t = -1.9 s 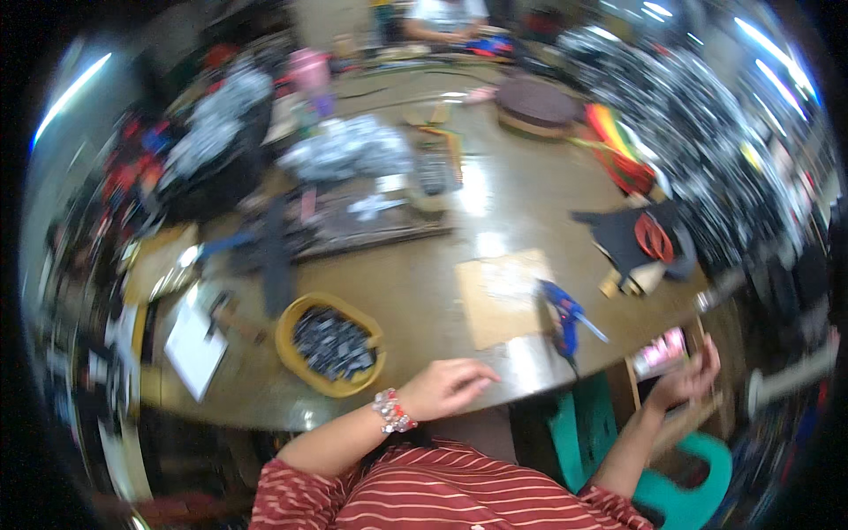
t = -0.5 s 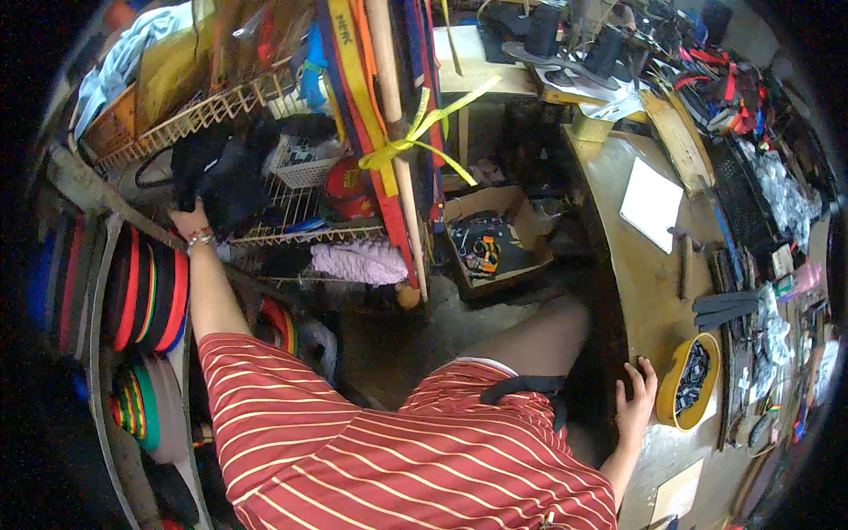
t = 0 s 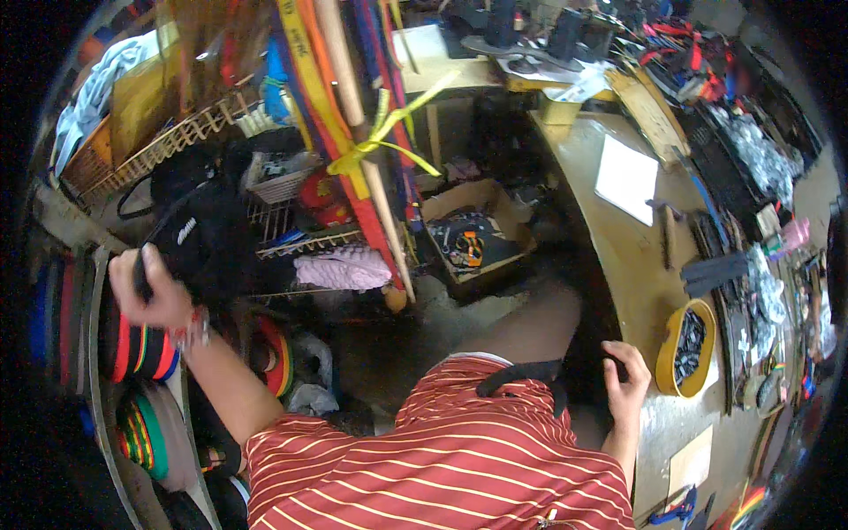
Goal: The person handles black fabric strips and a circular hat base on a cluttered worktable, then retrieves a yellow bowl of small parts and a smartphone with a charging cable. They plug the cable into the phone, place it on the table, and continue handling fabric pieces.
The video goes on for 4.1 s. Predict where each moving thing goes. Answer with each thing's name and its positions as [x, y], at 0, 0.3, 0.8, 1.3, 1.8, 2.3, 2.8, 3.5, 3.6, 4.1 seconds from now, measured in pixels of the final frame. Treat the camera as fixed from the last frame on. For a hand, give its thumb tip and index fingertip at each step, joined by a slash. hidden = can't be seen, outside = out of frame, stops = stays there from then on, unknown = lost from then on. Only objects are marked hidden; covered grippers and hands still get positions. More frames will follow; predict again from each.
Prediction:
black zippered pouch: [143, 274] [555, 358] [614, 363] [582, 341] [573, 364] [578, 349] [541, 361] [543, 367] [547, 365] [610, 371]
white charger with cable: hidden hidden hidden hidden hidden hidden hidden [611, 421] [599, 478] [683, 452]
left hand: [147, 242]/[146, 247] [503, 343]/[493, 333] [600, 367]/[609, 352] [569, 304]/[577, 292] [567, 359]/[550, 351] [574, 353]/[555, 349] [490, 339]/[530, 326] [495, 379]/[521, 387] [501, 388]/[525, 391] [588, 357]/[608, 343]
right hand: [605, 363]/[610, 348] [595, 397]/[604, 332] [584, 371]/[595, 365] [594, 377]/[602, 377] [588, 382]/[590, 372] [549, 388]/[550, 387] [535, 373]/[530, 370] unknown

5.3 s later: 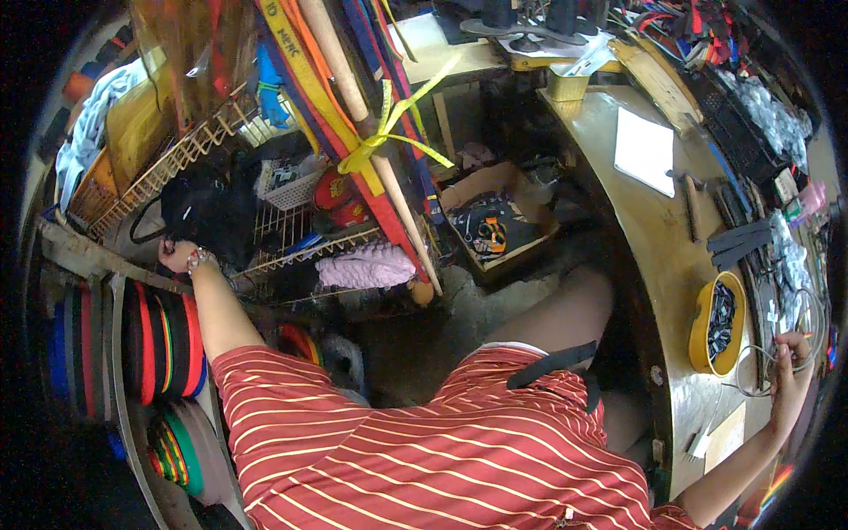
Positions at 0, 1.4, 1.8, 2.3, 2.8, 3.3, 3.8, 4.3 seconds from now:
white charger with cable: [698, 444] [718, 464] [710, 460] hidden hidden hidden hidden hidden
left hand: [171, 242]/[161, 240] [697, 448]/[694, 446] [735, 451]/[717, 454] unknown

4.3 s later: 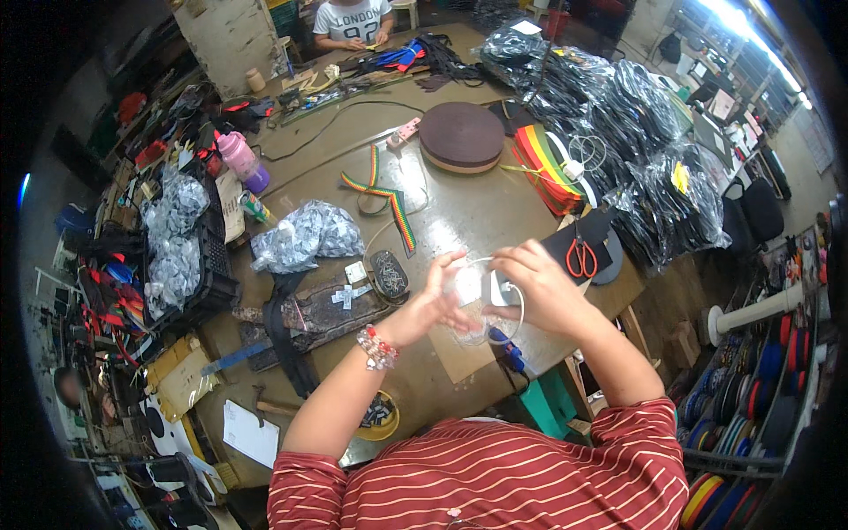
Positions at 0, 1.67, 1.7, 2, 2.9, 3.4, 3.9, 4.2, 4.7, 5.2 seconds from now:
white charger with cable: [504, 289] [404, 126] [403, 127] [399, 129] [395, 124] [430, 130] [434, 130] [435, 129] [431, 129] [419, 127]
smartphone in a pink case: [603, 332] [603, 332] [603, 332] [603, 332] [603, 332] [603, 332] [603, 332] [603, 338] [634, 346] [597, 266]
left hand: [458, 292]/[466, 271] [468, 362]/[479, 356] [468, 361]/[479, 355] [468, 365]/[477, 358] [462, 367]/[475, 351] [510, 287]/[504, 288] [522, 288]/[501, 309] [516, 295]/[513, 301] [510, 290]/[505, 312] [500, 295]/[508, 288]
right hand: [494, 307]/[495, 265] [419, 133]/[406, 121] [419, 133]/[406, 121] [414, 134]/[400, 123] [443, 281]/[444, 296] [609, 322]/[605, 325] [597, 342]/[603, 349] [600, 330]/[600, 345] [655, 358]/[647, 347] [611, 278]/[604, 261]

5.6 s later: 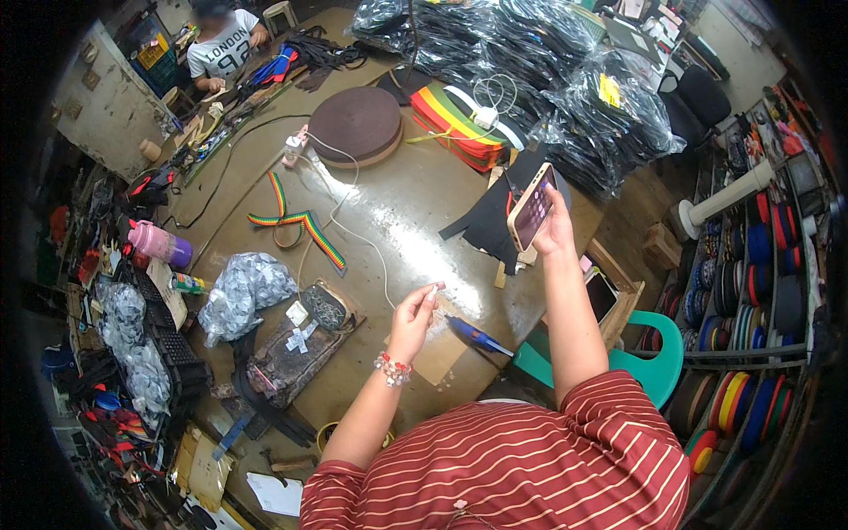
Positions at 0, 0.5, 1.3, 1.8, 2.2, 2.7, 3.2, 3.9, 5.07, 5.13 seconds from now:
smartphone in a pink case: [531, 208] [527, 207] [540, 213] [536, 209] [526, 211] [516, 169] [514, 111] [468, 108] [456, 114] [453, 112]
left hand: [433, 295]/[441, 284] [478, 278]/[482, 264] [511, 250]/[518, 255] [501, 249]/[511, 256] [492, 255]/[501, 262] [456, 269]/[442, 251] [391, 385]/[391, 375] [382, 386]/[386, 377] [390, 369]/[394, 363] [391, 367]/[395, 361]
right hand: [548, 187]/[536, 185] [555, 195]/[535, 186] [571, 207]/[549, 189] [573, 204]/[554, 185] [561, 203]/[540, 187] [549, 155]/[529, 146] [542, 97]/[526, 92] [491, 94]/[476, 90] [472, 103]/[469, 103] [466, 110]/[471, 104]

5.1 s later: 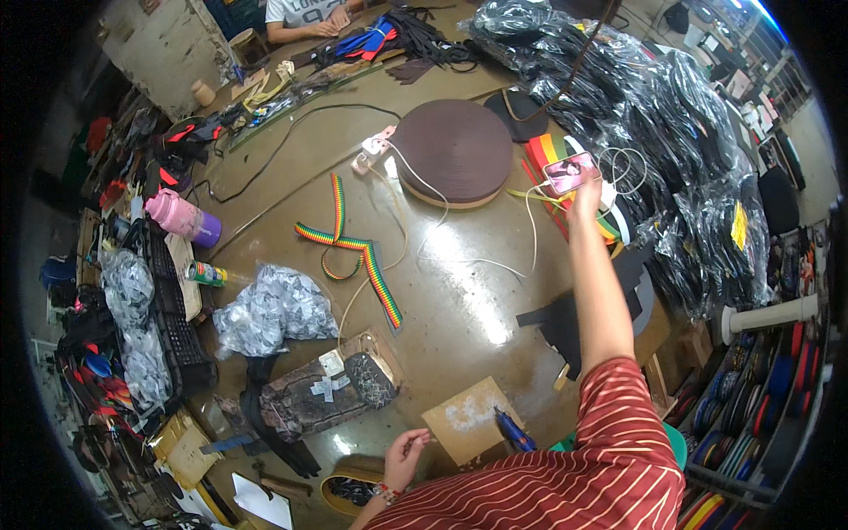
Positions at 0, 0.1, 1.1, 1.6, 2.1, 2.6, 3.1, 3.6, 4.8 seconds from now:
right hand: [589, 166]/[585, 163] [585, 176]/[589, 168] [412, 485]/[405, 474] [518, 394]/[517, 379] [620, 412]/[622, 400] [588, 412]/[589, 401] [522, 449]/[519, 435] [458, 465]/[458, 451] [589, 444]/[597, 437]

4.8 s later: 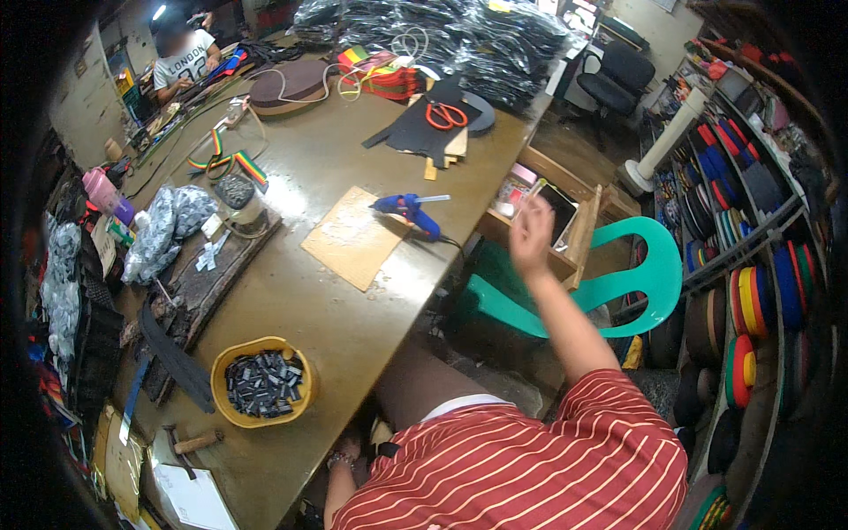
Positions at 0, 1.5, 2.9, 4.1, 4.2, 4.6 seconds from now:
small white case: [505, 209] [527, 191] [526, 182] [711, 345] hidden hidden
left hand: [359, 442]/[356, 440] [423, 375]/[424, 363] [394, 350]/[383, 332] [398, 345]/[392, 332] [402, 343]/[395, 328] [412, 346]/[404, 327]
right hand: [515, 223]/[516, 209] [517, 192]/[537, 186] [528, 187]/[538, 191] [657, 294]/[657, 289] [718, 349]/[724, 350] unknown

